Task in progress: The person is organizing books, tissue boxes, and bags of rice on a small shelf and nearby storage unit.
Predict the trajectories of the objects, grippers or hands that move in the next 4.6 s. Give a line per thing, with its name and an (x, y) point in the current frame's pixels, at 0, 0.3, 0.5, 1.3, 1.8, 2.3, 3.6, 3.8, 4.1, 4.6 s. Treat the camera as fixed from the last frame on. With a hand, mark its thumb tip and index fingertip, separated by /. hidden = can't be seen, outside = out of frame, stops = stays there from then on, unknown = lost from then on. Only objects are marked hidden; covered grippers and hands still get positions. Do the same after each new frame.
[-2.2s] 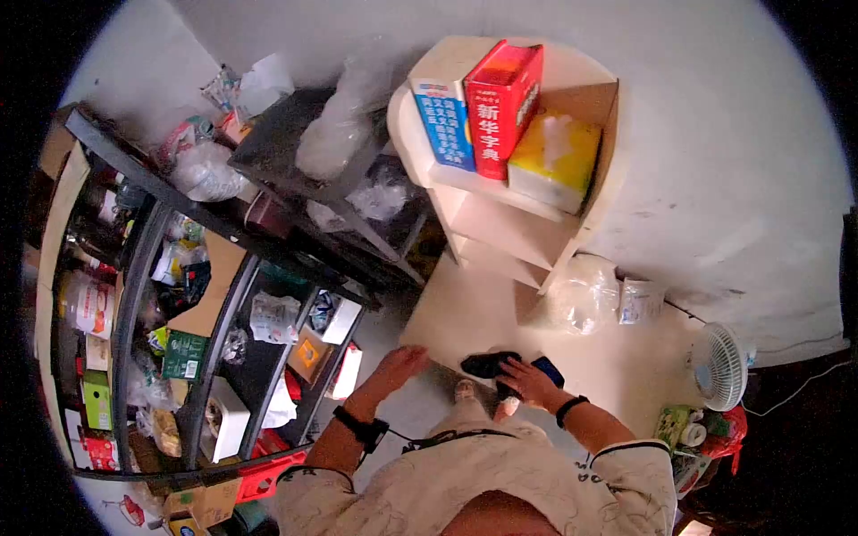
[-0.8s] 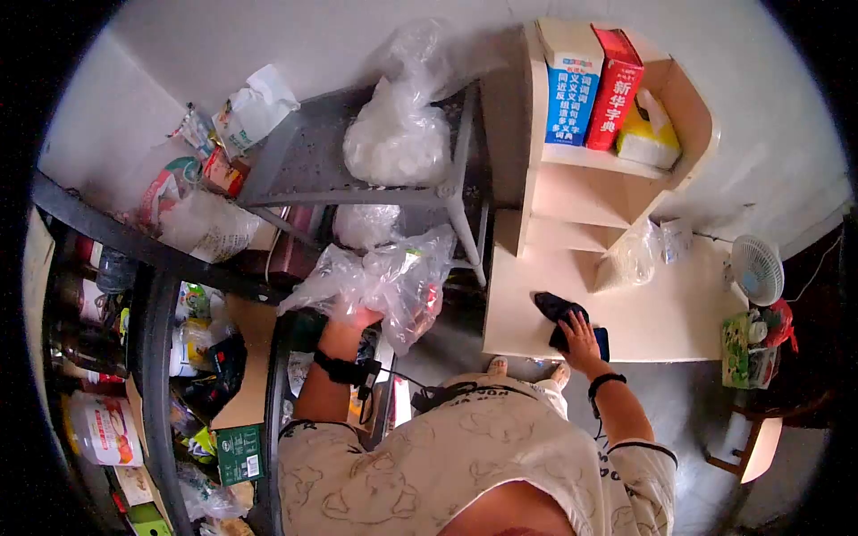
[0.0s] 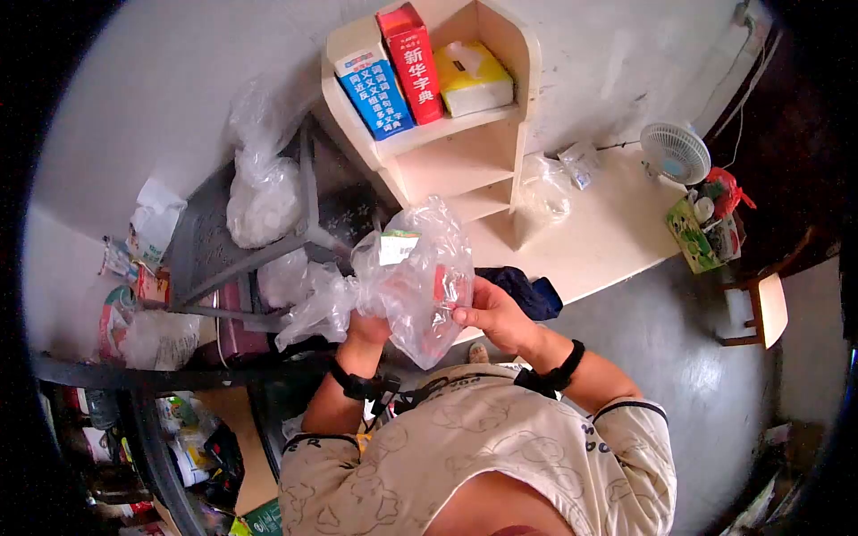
clear plastic bag with red contents: (409, 284) (434, 276) (438, 298) (603, 221) (580, 196) (597, 211) stops
shiny plastic bag of white goods: (283, 277) (283, 277) (283, 277) (283, 277) (283, 277) (285, 290) (461, 283) (478, 289) (500, 269) (488, 287)
left hand: (367, 270)/(398, 258) (407, 279)/(406, 262) (417, 284)/(409, 267) (394, 311)/(385, 298) (304, 272)/(276, 267) (270, 271)/(261, 271) (402, 303)/(401, 290) (433, 309)/(422, 303) (430, 297)/(425, 301) (461, 283)/(446, 260)
right hand: (457, 318)/(440, 285) (459, 307)/(456, 280) (443, 327)/(441, 286) (595, 223)/(598, 231) (595, 189)/(616, 188) (607, 203)/(632, 198) (500, 276)/(489, 255) (518, 279)/(508, 260) (541, 269)/(529, 256) (528, 284)/(516, 261)

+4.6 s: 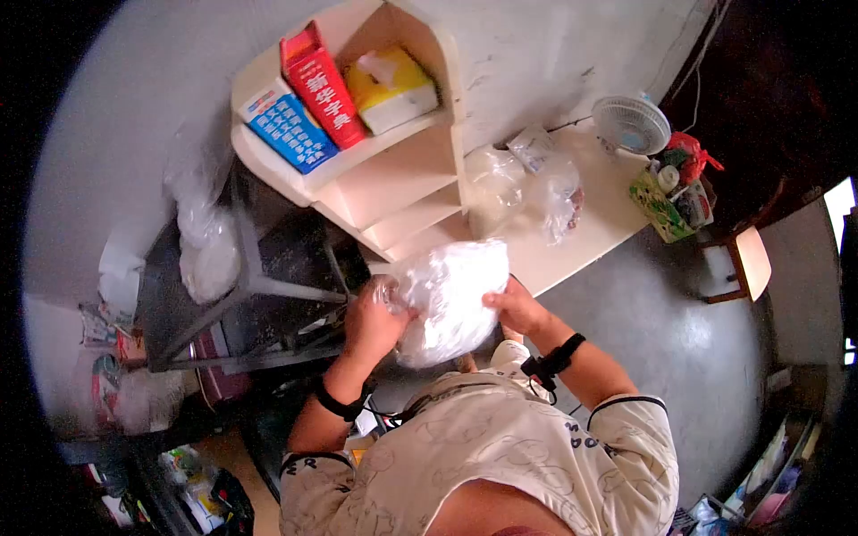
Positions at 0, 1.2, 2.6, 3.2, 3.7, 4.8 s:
shiny plastic bag of white goods: (446, 300) (532, 214) stops
clear bag of white chunks: (209, 252) (209, 252) (87, 329) (314, 354) (360, 286) (445, 399)
left hand: (414, 304)/(395, 283) (258, 284)/(246, 275) unknown
right hand: (484, 294)/(470, 269) (562, 217)/(579, 220) (507, 265)/(503, 242) (500, 283)/(337, 278) unknown

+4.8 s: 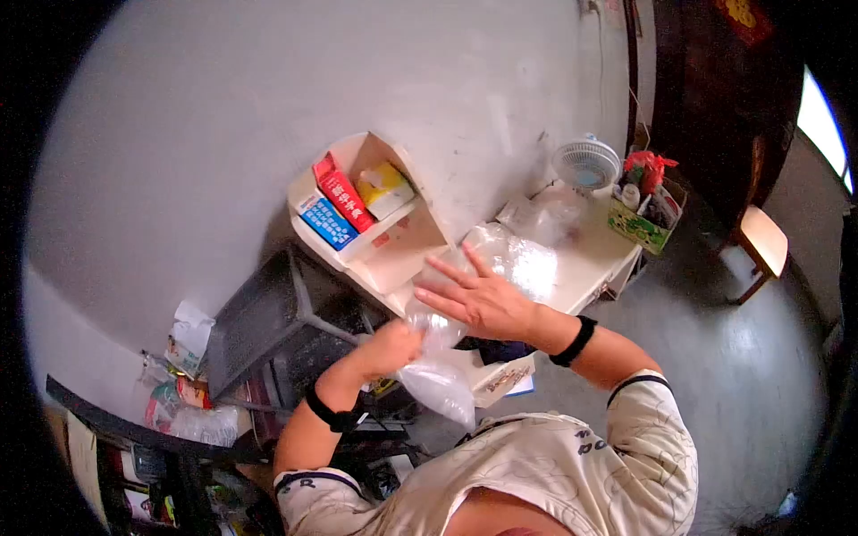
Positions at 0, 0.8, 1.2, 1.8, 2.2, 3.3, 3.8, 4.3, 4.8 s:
clear bag of white chunks: (436, 375) (502, 331) (557, 325) (439, 382) (415, 383) (424, 389) (432, 352) (428, 314) (486, 229)
left hand: (427, 328)/(429, 335) (461, 316)/(459, 323) (477, 263)/(494, 265) (438, 320)/(439, 294) (413, 334)/(404, 322) (424, 338)/(419, 319) (442, 353)/(443, 335) (446, 358)/(428, 326) (214, 359)/(208, 351)
right hand: (460, 318)/(421, 290) (497, 383)/(477, 385) (489, 326)/(476, 325) (461, 309)/(439, 296) (430, 365)/(422, 353) (432, 339)/(435, 329) (437, 346)/(449, 349) (461, 250)/(464, 268) (494, 188)/(507, 198)

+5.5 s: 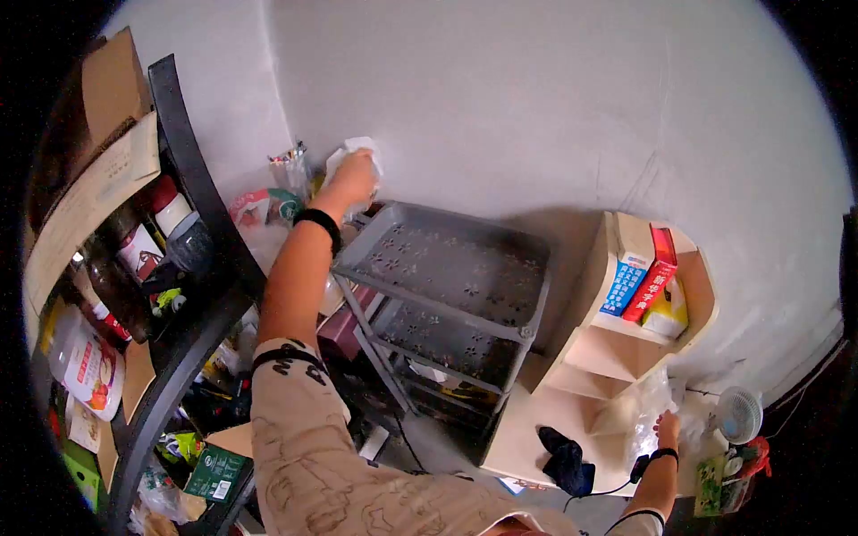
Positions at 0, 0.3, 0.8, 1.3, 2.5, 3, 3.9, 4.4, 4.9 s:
white and clear printed packaging bag: (354, 167) (351, 176) (431, 202) (488, 230) (466, 385) (415, 356) (565, 517) outside hidden
stack of clear plastic cups: hidden (347, 215) (436, 235) (489, 245) (492, 354) (507, 440) outside outside (613, 524)
left hand: (370, 167)/(364, 149) (348, 134)/(336, 107) (396, 131)/(382, 102) (421, 128)/(416, 91) (328, 344)/(324, 339) (266, 303)/(273, 297) (556, 457)/(553, 463) (609, 524)/(601, 525) (652, 514)/(651, 511)
right hand: (667, 406)/(660, 413) (647, 419)/(652, 419) (635, 395)/(635, 398) (498, 332)/(505, 295) (550, 378)/(537, 362) (561, 479)/(555, 448) outside outside (665, 534)/(664, 519)

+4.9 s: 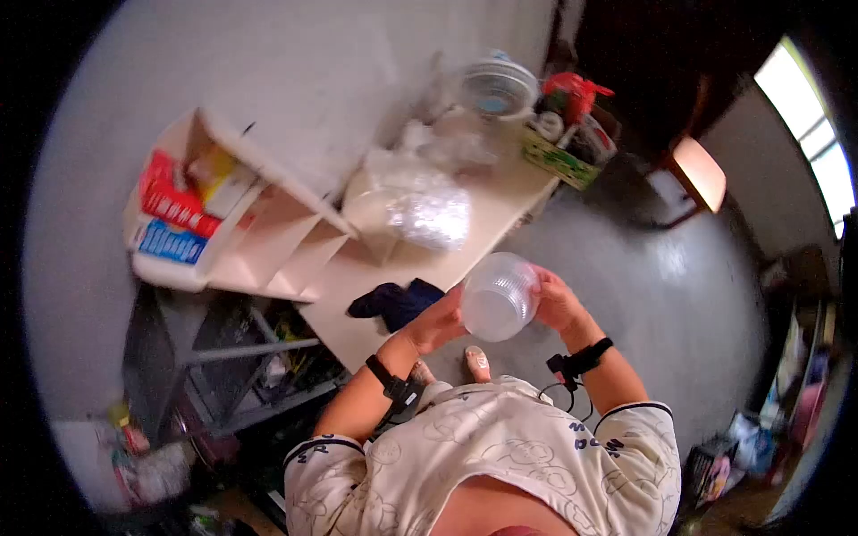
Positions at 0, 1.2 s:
stack of clear plastic cups: (499, 296) (495, 198)
left hand: (465, 304)/(484, 280) (325, 421)/(331, 414)
right hand: (530, 283)/(513, 267) (518, 206)/(517, 210)

